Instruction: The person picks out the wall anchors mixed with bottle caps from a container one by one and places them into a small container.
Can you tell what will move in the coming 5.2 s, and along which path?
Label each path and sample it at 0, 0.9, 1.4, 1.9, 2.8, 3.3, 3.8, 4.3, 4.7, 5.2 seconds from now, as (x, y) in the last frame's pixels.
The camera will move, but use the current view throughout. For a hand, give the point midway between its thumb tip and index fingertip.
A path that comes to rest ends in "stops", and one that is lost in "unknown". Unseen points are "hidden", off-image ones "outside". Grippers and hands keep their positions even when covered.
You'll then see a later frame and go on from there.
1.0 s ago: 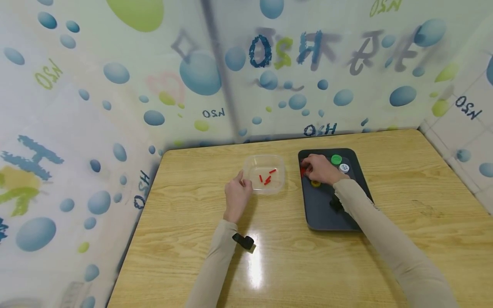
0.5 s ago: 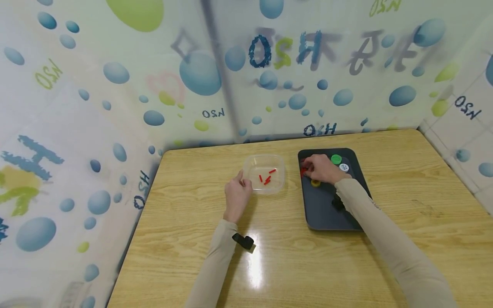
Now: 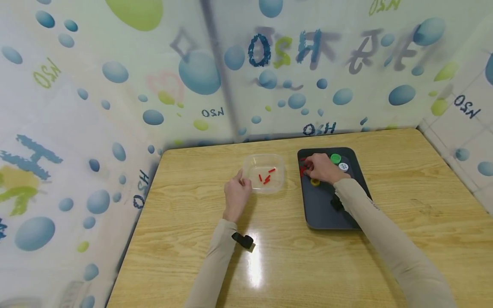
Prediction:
red wall anchor: (304, 169) (302, 165) (297, 159) (288, 156) (271, 159) (265, 162) (275, 184) stops
right hand: (301, 170) (299, 163) (292, 162) (283, 160) (266, 163) (259, 166) (264, 164) (285, 159) (294, 160) (300, 165)

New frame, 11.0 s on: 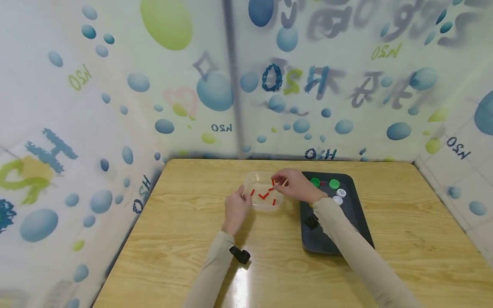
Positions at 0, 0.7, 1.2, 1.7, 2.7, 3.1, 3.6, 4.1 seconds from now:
red wall anchor: (273, 182) (260, 189) stops
right hand: (269, 185) (263, 184) (281, 179) (294, 183) (299, 191) stops

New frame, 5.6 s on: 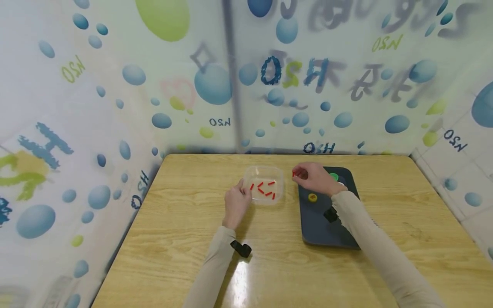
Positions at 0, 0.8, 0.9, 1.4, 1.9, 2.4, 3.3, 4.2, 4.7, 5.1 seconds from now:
red wall anchor: (293, 175) (274, 176) (271, 176) (265, 177) (262, 180) (261, 188) stops
right hand: (288, 177) (269, 178) (267, 178) (261, 179) (258, 180) (266, 178) (306, 167) (318, 175) stops

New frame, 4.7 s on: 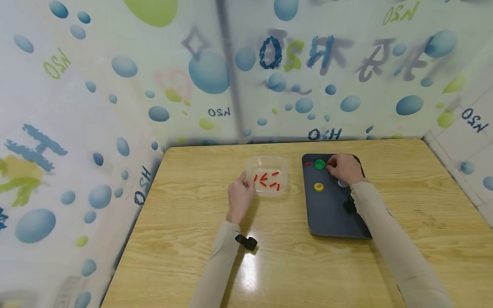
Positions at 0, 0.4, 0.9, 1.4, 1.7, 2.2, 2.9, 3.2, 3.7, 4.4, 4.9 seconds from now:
red wall anchor: (327, 165) (327, 165) (325, 161) (321, 155) (319, 156) (313, 157) (293, 159) (286, 159) (274, 163) (274, 186) (274, 186)
right hand: (324, 166) (324, 167) (325, 163) (320, 157) (317, 158) (311, 159) (292, 163) (284, 162) (273, 166) (267, 168) (277, 164)

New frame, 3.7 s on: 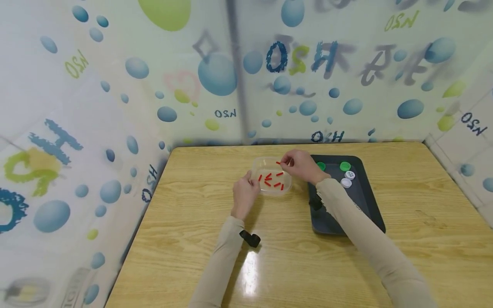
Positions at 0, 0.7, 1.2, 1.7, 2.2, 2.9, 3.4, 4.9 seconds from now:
red wall anchor: (279, 163) (278, 185) stops
red wall anchor: (311, 165) (311, 165) (311, 165) (311, 165) (311, 165) (311, 165) (311, 166) (293, 162)
right hand: (277, 166) (272, 168) (281, 164) (304, 156) (309, 163) (308, 167) (308, 169) (291, 163)

